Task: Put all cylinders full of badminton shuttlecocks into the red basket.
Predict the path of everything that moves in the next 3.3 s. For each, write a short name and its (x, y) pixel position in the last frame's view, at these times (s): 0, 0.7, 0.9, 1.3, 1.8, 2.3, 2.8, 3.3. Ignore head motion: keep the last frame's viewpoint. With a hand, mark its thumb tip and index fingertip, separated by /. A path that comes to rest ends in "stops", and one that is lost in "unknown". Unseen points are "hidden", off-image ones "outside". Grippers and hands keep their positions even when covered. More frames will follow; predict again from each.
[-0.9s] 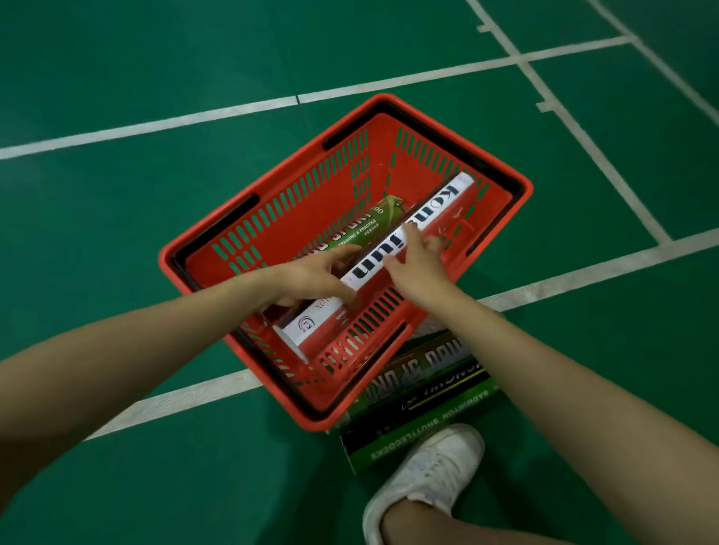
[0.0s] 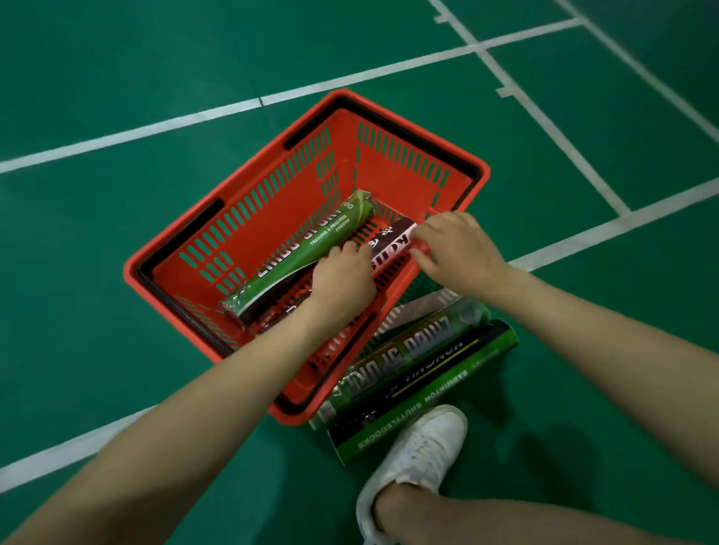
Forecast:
green Zhibo Sport shuttlecock tube: (402, 355) (395, 350) (393, 353) (426, 336) (483, 253) (290, 231) (278, 225) (277, 225)
black and green shuttlecock tube: (425, 391) (425, 391) (419, 389) (445, 370) (532, 261) (379, 229) (348, 259) (342, 261)
left hand: (360, 266)/(362, 251) (419, 359)/(414, 319) (424, 361)/(410, 318) (457, 345)/(434, 301) (531, 234)/(480, 177) (335, 212)/(295, 174) (317, 215)/(288, 180) (338, 234)/(328, 227)
right hand: (410, 247)/(413, 235) (472, 360)/(478, 362) (446, 361)/(450, 372) (463, 342)/(469, 347) (559, 221)/(564, 232) (392, 166)/(403, 193) (356, 201)/(380, 223) (344, 206)/(372, 230)

